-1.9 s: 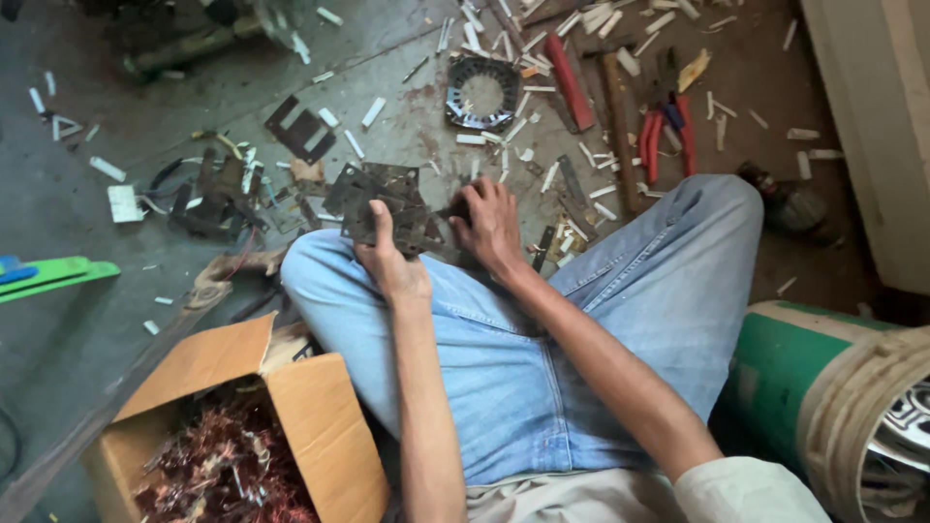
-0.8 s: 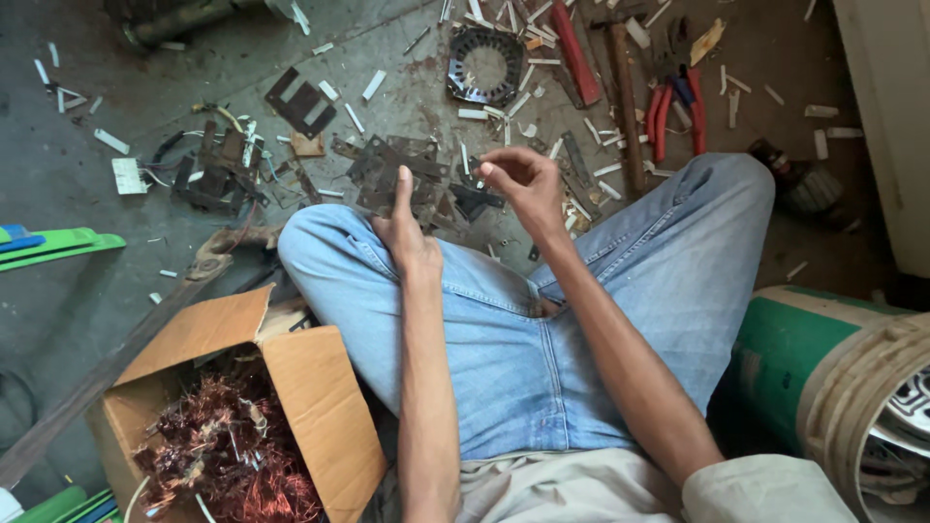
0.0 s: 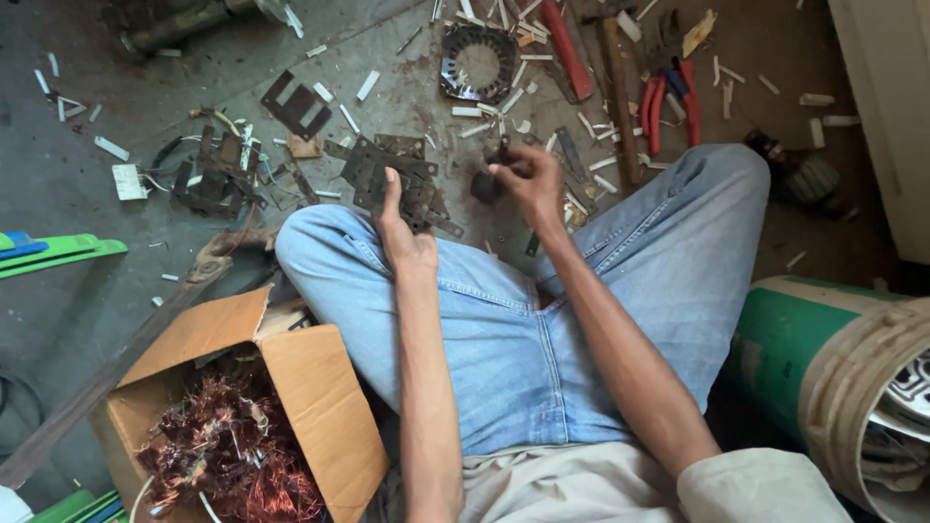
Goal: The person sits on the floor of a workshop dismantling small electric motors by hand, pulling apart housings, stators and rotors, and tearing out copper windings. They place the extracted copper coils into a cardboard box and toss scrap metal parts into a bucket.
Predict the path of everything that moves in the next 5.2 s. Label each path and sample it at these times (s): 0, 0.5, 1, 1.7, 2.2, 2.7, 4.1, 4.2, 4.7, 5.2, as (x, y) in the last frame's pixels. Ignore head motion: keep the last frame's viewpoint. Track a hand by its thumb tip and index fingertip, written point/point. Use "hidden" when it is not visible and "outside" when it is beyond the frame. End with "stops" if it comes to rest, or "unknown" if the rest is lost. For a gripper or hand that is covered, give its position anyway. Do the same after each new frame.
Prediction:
stack of dark metal laminations: (395, 180) (419, 175) (443, 175) (433, 181) (435, 181) (457, 178) (462, 192) (461, 192) (470, 187) (457, 185)
left hand: (392, 173)/(389, 159) (424, 173)/(414, 160) (442, 179)/(444, 166) (440, 176)/(431, 158) (444, 178)/(430, 160) (462, 178)/(450, 162) (470, 185)/(457, 166) (469, 184)/(455, 165) (479, 185)/(466, 167) (468, 179)/(455, 165)
right hand: (493, 169)/(506, 152) (537, 127)/(512, 138) (471, 192)/(452, 168) (574, 151)/(587, 133) (556, 175)/(571, 160) (531, 175)/(533, 153) (537, 228)/(551, 196) (546, 225)/(558, 204) (505, 199)/(513, 200) (556, 96)/(564, 82)

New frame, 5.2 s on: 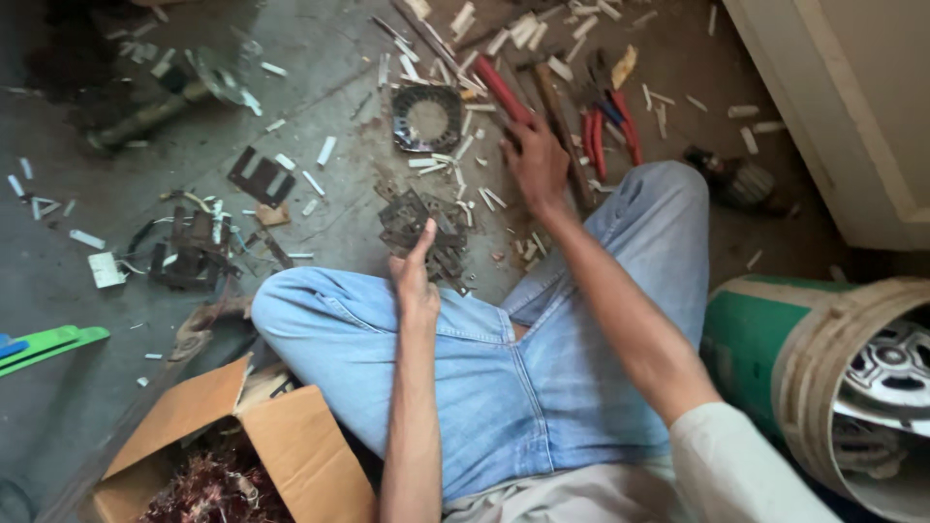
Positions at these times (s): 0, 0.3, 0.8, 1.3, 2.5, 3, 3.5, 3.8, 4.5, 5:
stack of dark metal laminations: (423, 232) (422, 231) (416, 233) (378, 228) (409, 229) (422, 215) (429, 223) (426, 213) (441, 222) (455, 223)
brass-coloured E-shaped lamination: hidden hidden hidden hidden (521, 235) (521, 168) (466, 198) (466, 205) (465, 222) (471, 216)
left hand: (432, 226)/(419, 214) (430, 227)/(417, 214) (424, 230)/(408, 217) (380, 224)/(369, 211) (415, 225)/(398, 211) (434, 205)/(415, 193) (440, 205)/(434, 189) (437, 211)/(430, 205) (440, 219)/(445, 208) (451, 209)/(454, 205)
right hand: (504, 140)/(510, 126) (504, 145)/(519, 135) (479, 88)/(472, 88) (562, 143)/(568, 141) (517, 214)/(518, 204) (526, 169)/(526, 144) (492, 201)/(489, 192) (515, 193)/(525, 195) (491, 228)/(492, 219) (505, 209)/(505, 204)

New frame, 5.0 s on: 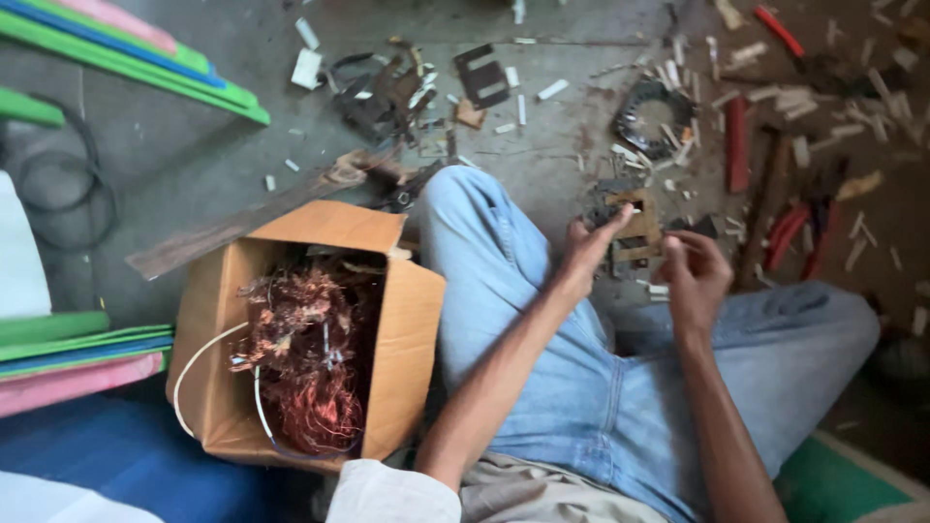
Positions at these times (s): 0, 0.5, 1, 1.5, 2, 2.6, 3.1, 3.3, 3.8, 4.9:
stack of dark metal laminations: (616, 225) (616, 190) (594, 180) (597, 180) (597, 175) (597, 182) (618, 212) (624, 248) (596, 240) outside
brass-coloured E-shaped lamination: (636, 228) (620, 187) (607, 176) (610, 174) (609, 169) (612, 196) hidden hidden hidden hidden
dark laminated transformer core: (378, 102) (378, 102) (393, 69) (375, 81) (402, 56) (565, 85) (696, 202) (651, 223) hidden hidden
left hand: (627, 211)/(623, 209) (600, 157)/(608, 152) (606, 127)/(617, 134) (602, 138)/(600, 146) (596, 145)/(599, 149) (608, 163)/(607, 165) (616, 191)/(617, 192) (645, 234)/(641, 225) (601, 231)/(600, 219) outside
right hand: (673, 242)/(673, 238) (476, 124)/(486, 95) (376, 75)/(389, 12) (345, 63)/(352, 43) (393, 33)/(412, 25) (560, 82)/(567, 76) (695, 195)/(713, 172) (658, 226)/(678, 207) (682, 219)/(689, 204) (661, 251)/(662, 235)

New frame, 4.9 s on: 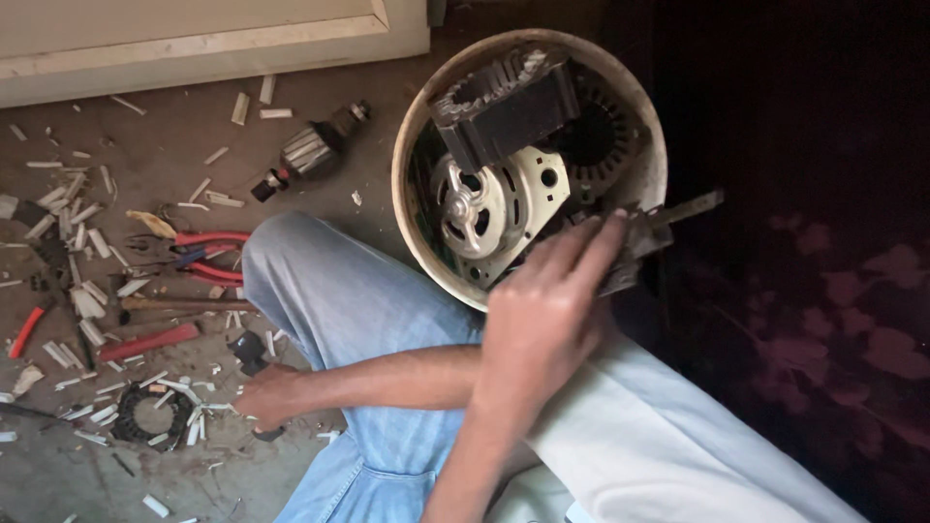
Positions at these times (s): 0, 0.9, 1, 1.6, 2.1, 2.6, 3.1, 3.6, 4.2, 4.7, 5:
stack of dark metal laminations: (625, 244) (610, 249) (608, 248) (605, 253) (600, 246) hidden hidden hidden hidden hidden hidden
left hand: (580, 303)/(608, 218) (576, 309)/(594, 259) (584, 317)/(594, 266) (598, 287)/(572, 213) (562, 307)/(596, 258) (434, 350)/(416, 334) outside outside outside outside outside
right hand: (252, 438)/(244, 421) (265, 443)/(255, 428) (264, 444)/(255, 429) (267, 437)/(258, 425) (290, 423)/(280, 411) (284, 400)/(271, 383) (274, 420)/(261, 412) (268, 406)/(265, 398) (305, 518)/(278, 522) (284, 464)/(281, 458) (272, 464)/(273, 458)

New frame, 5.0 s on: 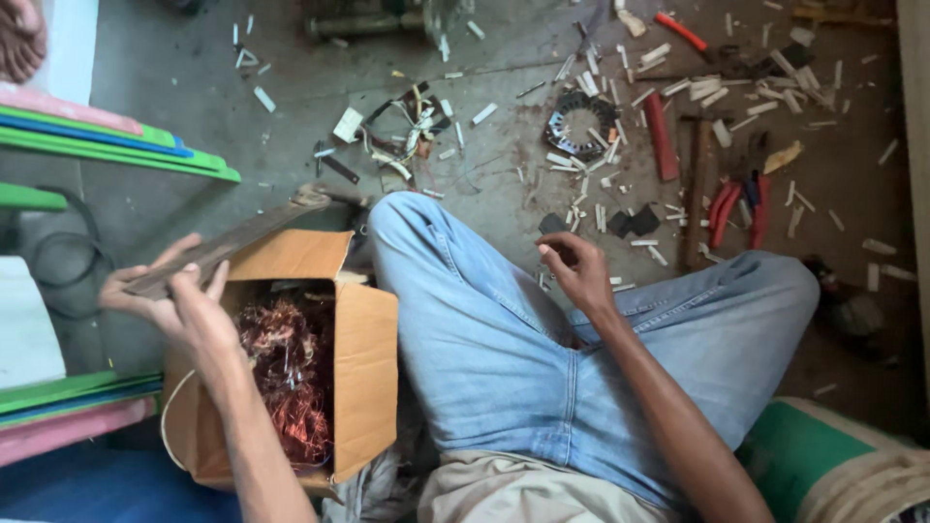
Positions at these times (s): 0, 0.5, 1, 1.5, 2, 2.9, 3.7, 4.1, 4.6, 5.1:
cardboard box of copper wire: (288, 363) (288, 363) (288, 363) (288, 363) (288, 363) (315, 349) (329, 360) (340, 371) (376, 342) (316, 294)
hand saw: (240, 237) outside hidden hidden hidden hidden outside stops
left hand: (179, 269)/(122, 266) (171, 22)/(99, 45) (344, 313)/(260, 311) (355, 311)/(321, 321) (371, 314)/(341, 321) (220, 376)/(195, 366) (210, 384)/(195, 398) (222, 415)/(210, 416) (223, 389)/(213, 394) (200, 362)/(209, 373)
right hand: (543, 249)/(541, 245) (552, 247)/(548, 242) (554, 242)/(551, 236) (566, 240)/(562, 237) (559, 237)/(555, 235) (325, 336)/(379, 358) (352, 365)/(381, 385) (352, 370)/(391, 394) (359, 456)/(367, 362) (333, 314)/(279, 244)

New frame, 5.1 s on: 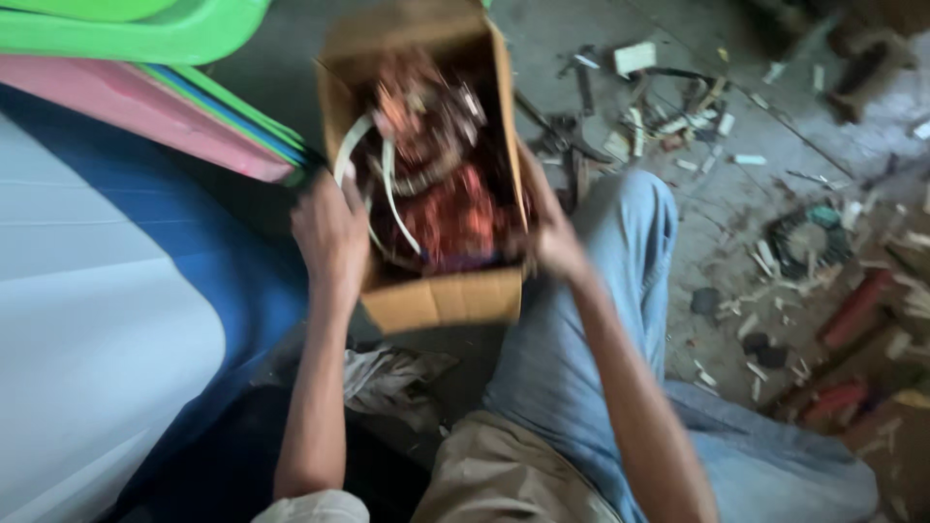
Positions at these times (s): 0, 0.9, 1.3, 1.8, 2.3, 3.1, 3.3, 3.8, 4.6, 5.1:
cardboard box of copper wire: (424, 167) (370, 67) (368, 79) (324, 40) (302, 8) stops
wooden-handled hammer: (841, 372) (841, 372) (841, 372) (841, 372) (841, 372) (841, 372) (848, 367) (723, 421) (391, 193) (436, 216)
red-handled pliers: (843, 400) (843, 400) (843, 400) (843, 400) (843, 400) (843, 400) (843, 400) (843, 400) (847, 399) (926, 409)
thin screwdriver: hidden hidden hidden hidden hidden (537, 72) (543, 123) (726, 350) hidden hidden
left hand: (351, 178)/(346, 192) (465, 180)/(425, 159) (478, 207)/(459, 194) (486, 68)/(454, 37) (472, 48)/(475, 7) (519, 97)/(527, 81) (552, 125)/(529, 143) (732, 348)/(716, 369) (416, 184)/(384, 192) (450, 228)/(420, 216)
right hand: (507, 241)/(515, 138) (642, 370)/(630, 297) (653, 361)/(629, 295) (647, 370)/(631, 309) (632, 352)/(619, 299) (741, 356)/(751, 341) (809, 382)/(869, 389) (764, 413)/(763, 399) (834, 379)/(882, 401) outside/(917, 387)

